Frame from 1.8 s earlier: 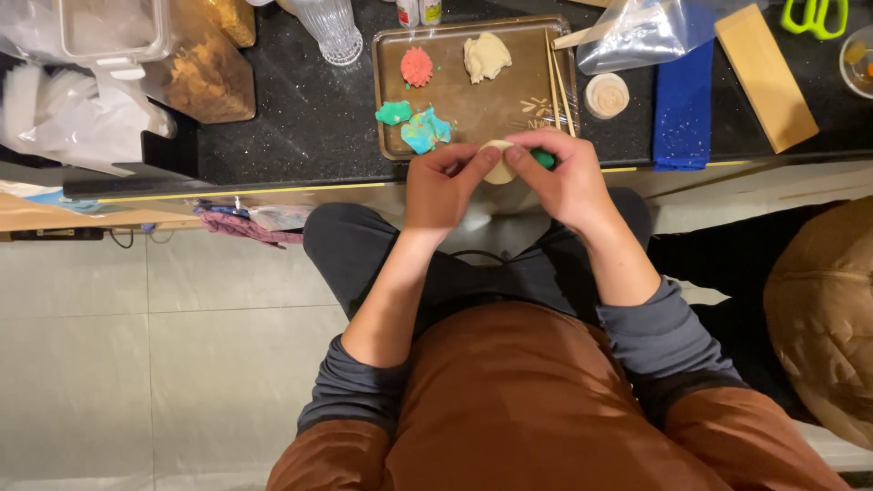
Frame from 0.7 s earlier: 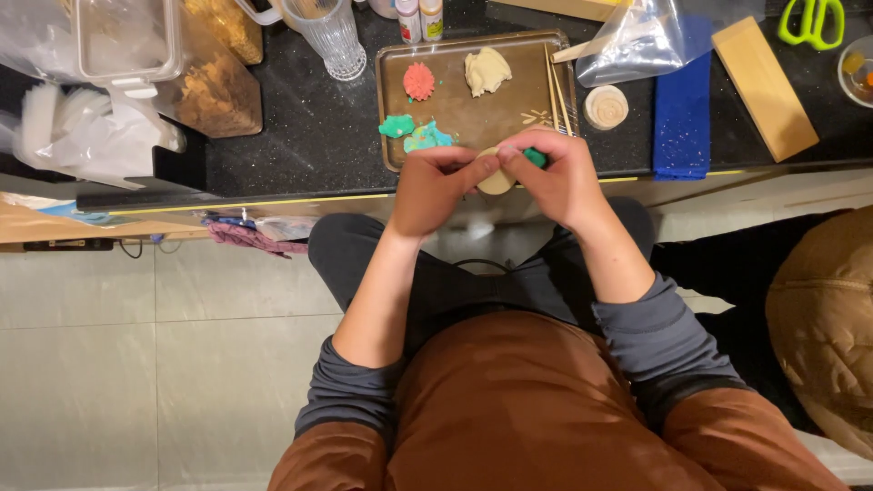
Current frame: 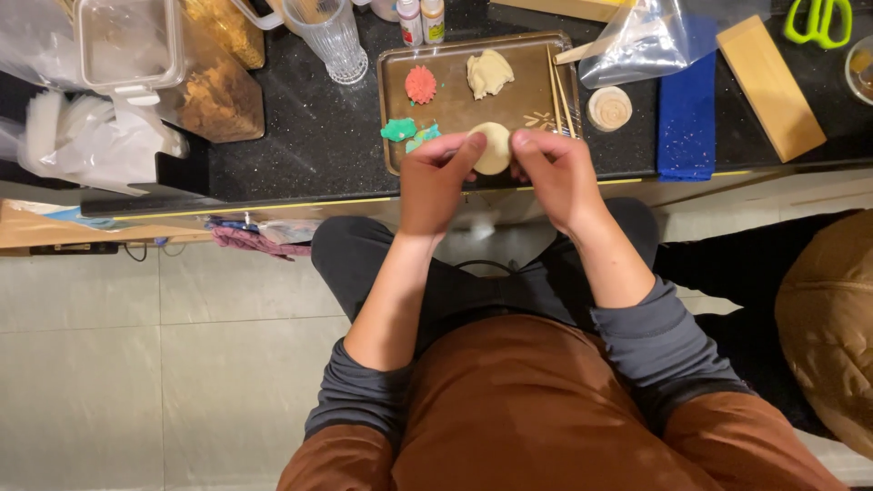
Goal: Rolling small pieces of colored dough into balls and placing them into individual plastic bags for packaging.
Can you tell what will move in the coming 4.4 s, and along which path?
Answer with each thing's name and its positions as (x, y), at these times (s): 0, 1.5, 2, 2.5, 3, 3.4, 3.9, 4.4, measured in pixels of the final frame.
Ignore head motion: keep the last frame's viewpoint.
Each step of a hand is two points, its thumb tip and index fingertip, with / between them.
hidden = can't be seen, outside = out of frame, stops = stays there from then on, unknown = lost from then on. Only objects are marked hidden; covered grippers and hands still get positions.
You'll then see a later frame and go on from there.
cream dough wrapper: (490, 147) (503, 137) (505, 130) (501, 147) (498, 150) (503, 152) (501, 154) (507, 157)
green dough ball: hidden (549, 159) (540, 167) (553, 170) (556, 158) (554, 153) (542, 164) (529, 175)
left hand: (484, 137)/(479, 135) (491, 149)/(481, 143) (493, 147)/(491, 143) (502, 152)/(491, 126) (507, 152)/(493, 134) (513, 152)/(498, 140) (496, 154)/(487, 147) (503, 169)/(509, 164)
right hand: (510, 139)/(505, 151) (518, 143)/(520, 131) (517, 144)/(514, 136) (519, 163)/(518, 164) (527, 132)/(516, 146) (520, 132)/(517, 142) (535, 155)/(525, 150) (522, 191)/(536, 145)

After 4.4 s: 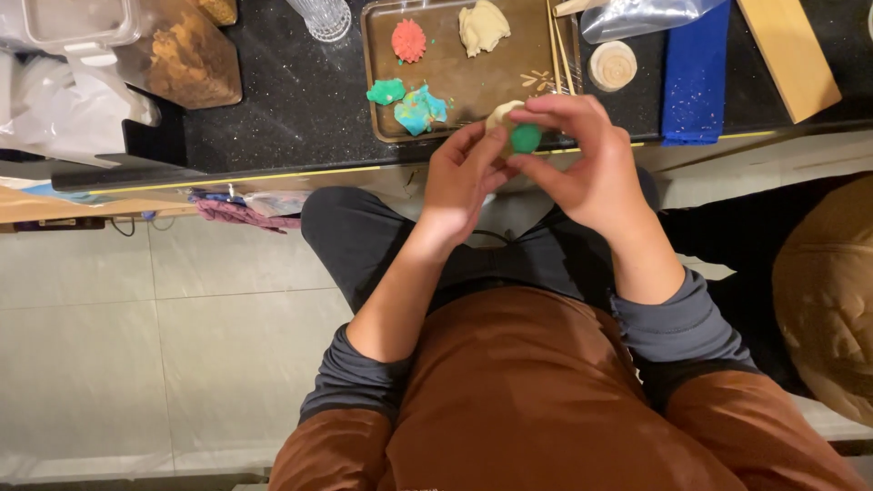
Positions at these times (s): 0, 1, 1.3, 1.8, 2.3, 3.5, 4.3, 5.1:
cream dough wrapper: (502, 119) (503, 127) (497, 127) (511, 147) (493, 150) hidden (495, 130) (487, 149)
green dough ball: (525, 138) (503, 134) (503, 134) (513, 147) (486, 158) hidden hidden (488, 159)
left hand: (497, 131)/(504, 127) (503, 135)/(493, 117) (503, 136)/(491, 115) (468, 124)/(492, 111) (458, 106)/(510, 90) (471, 106)/(511, 91) (481, 119)/(504, 98) (475, 109)/(513, 91)
right hand: (518, 155)/(532, 104) (517, 134)/(513, 111) (511, 139)/(513, 116) (519, 147)/(514, 118) (489, 159)/(497, 122) (496, 154)/(501, 129) (497, 152)/(498, 139) (492, 158)/(492, 141)

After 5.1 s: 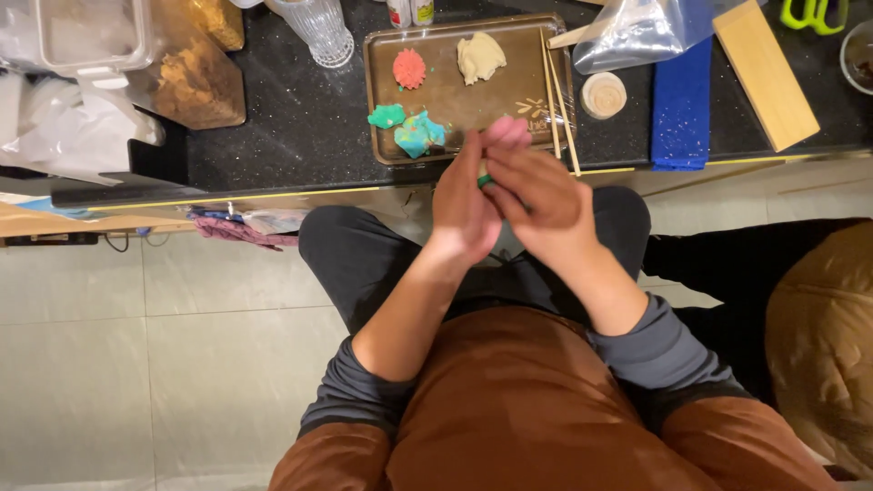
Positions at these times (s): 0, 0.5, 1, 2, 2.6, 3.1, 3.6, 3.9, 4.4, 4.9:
cream dough wrapper: (483, 170) (484, 161) (491, 160) hidden hidden (495, 167) (481, 161) (480, 158) (477, 153) (486, 155)
left hand: (471, 132)/(508, 117) (459, 129)/(498, 110) (470, 127)/(498, 119) (458, 130)/(492, 127) (475, 131)/(502, 116) (482, 129)/(514, 112) (463, 125)/(495, 127) (460, 124)/(482, 105) (440, 123)/(486, 127) (458, 122)/(497, 101)
right hand: (488, 180)/(488, 163) (486, 172)/(495, 150) (487, 168)/(495, 143) (483, 166)/(478, 149) (490, 171)/(495, 152) (506, 165)/(504, 147) (482, 168)/(486, 159) (487, 165)/(484, 156) (491, 162)/(490, 153) (495, 164)/(488, 152)

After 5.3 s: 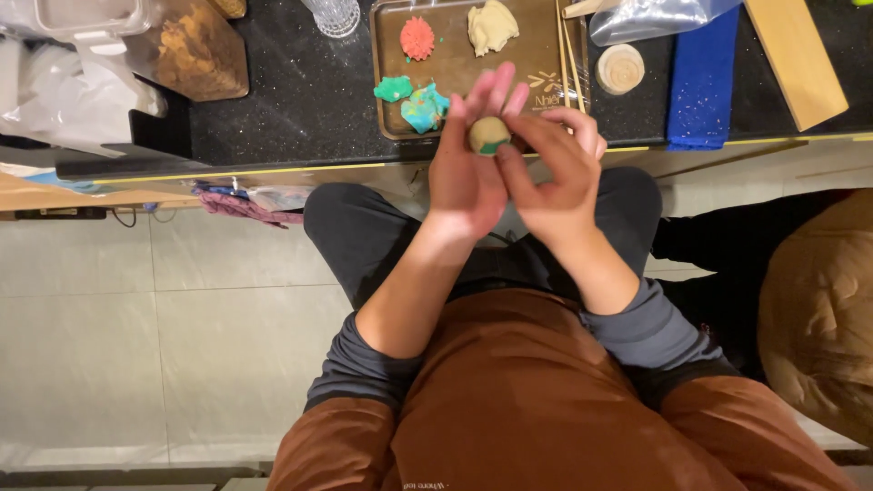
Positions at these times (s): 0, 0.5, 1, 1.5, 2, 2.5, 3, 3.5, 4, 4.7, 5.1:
cream dough wrapper: (488, 134) (498, 136) (505, 134) (492, 134) (496, 134) (497, 116) (495, 109) (499, 120) (503, 112) (509, 116) (515, 117)
green dough ball: (491, 146) (495, 148) (506, 145) (493, 147) (495, 143) (495, 135) (495, 127) (500, 127) (505, 127) (513, 129) (517, 129)
left hand: (455, 101)/(497, 82) (474, 100)/(506, 90) (490, 103)/(517, 94) (470, 101)/(506, 112) (482, 97)/(514, 98) (470, 93)/(504, 104) (468, 85)/(513, 80) (485, 97)/(516, 82) (475, 86)/(517, 86) (480, 90)/(519, 101) (491, 97)/(532, 85)
right hand: (505, 146)/(507, 121) (510, 144)/(514, 106) (516, 135)/(517, 122) (496, 144)/(493, 128) (505, 135)/(501, 121) (509, 123)/(507, 114) (510, 119)/(502, 111) (508, 126)/(503, 117) (512, 126)/(512, 113) (514, 126)/(510, 116) (525, 124)/(523, 111)

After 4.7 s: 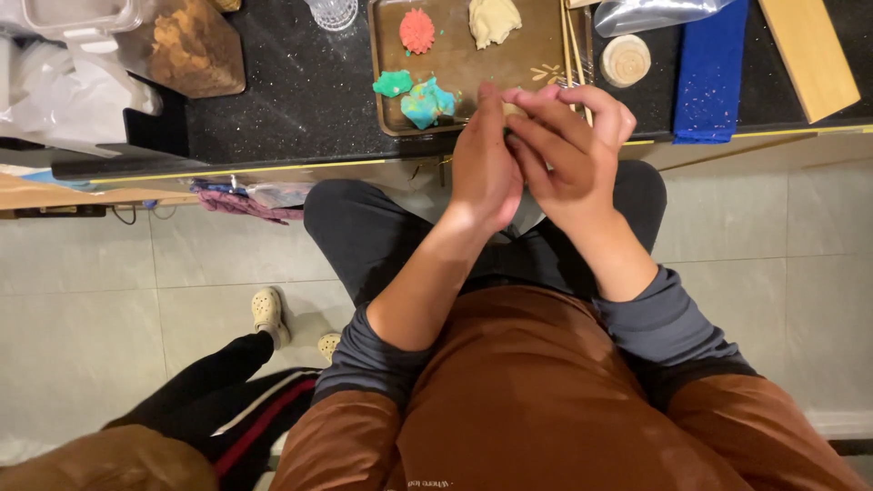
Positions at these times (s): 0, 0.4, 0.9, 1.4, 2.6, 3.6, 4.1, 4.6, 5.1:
cream dough wrapper: (513, 112) (519, 113) (517, 114) (515, 116) (523, 120) (532, 118) (520, 116) stops
left hand: (482, 85)/(523, 95) (494, 92)/(536, 79) (504, 105)/(524, 94) (496, 103)/(520, 90) (486, 100)/(528, 97) (515, 97)/(524, 87) (502, 108)/(517, 92) (498, 98)/(530, 92) (503, 98)/(519, 97)
right hand: (518, 123)/(514, 113) (529, 120)/(527, 107) (521, 127)/(515, 118) (525, 123)/(524, 113) (532, 125)/(551, 100) (536, 129)/(553, 99) (522, 135)/(528, 114) (529, 125)/(539, 110) (518, 134)/(526, 118)

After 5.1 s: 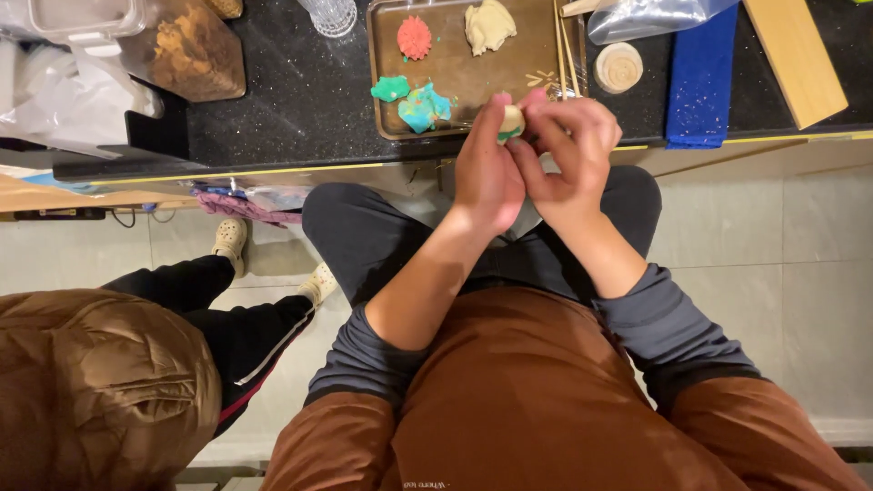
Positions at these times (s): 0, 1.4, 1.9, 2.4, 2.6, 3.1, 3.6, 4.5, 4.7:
cream dough wrapper: (511, 120) (513, 121) (525, 134) (533, 136) (522, 132) (524, 133) (516, 131) (521, 128) (521, 123)
green dough ball: (510, 134) (510, 136) (515, 138) (519, 139) (521, 140) (526, 142) (520, 138) hidden hidden
left hand: (497, 102)/(513, 102) (492, 105)/(523, 95) (517, 114)/(545, 115) (520, 113)/(551, 116) (503, 108)/(537, 106) (508, 106)/(536, 102) (497, 106)/(523, 101) (513, 104)/(531, 111) (511, 104)/(528, 107)
right hand: (511, 137)/(519, 121) (520, 136)/(515, 122) (519, 145)/(522, 140) (532, 137)/(538, 139) (532, 139)/(540, 125) (527, 134)/(533, 125) (523, 138)/(528, 122) (514, 137)/(520, 127) (513, 130)/(520, 124)

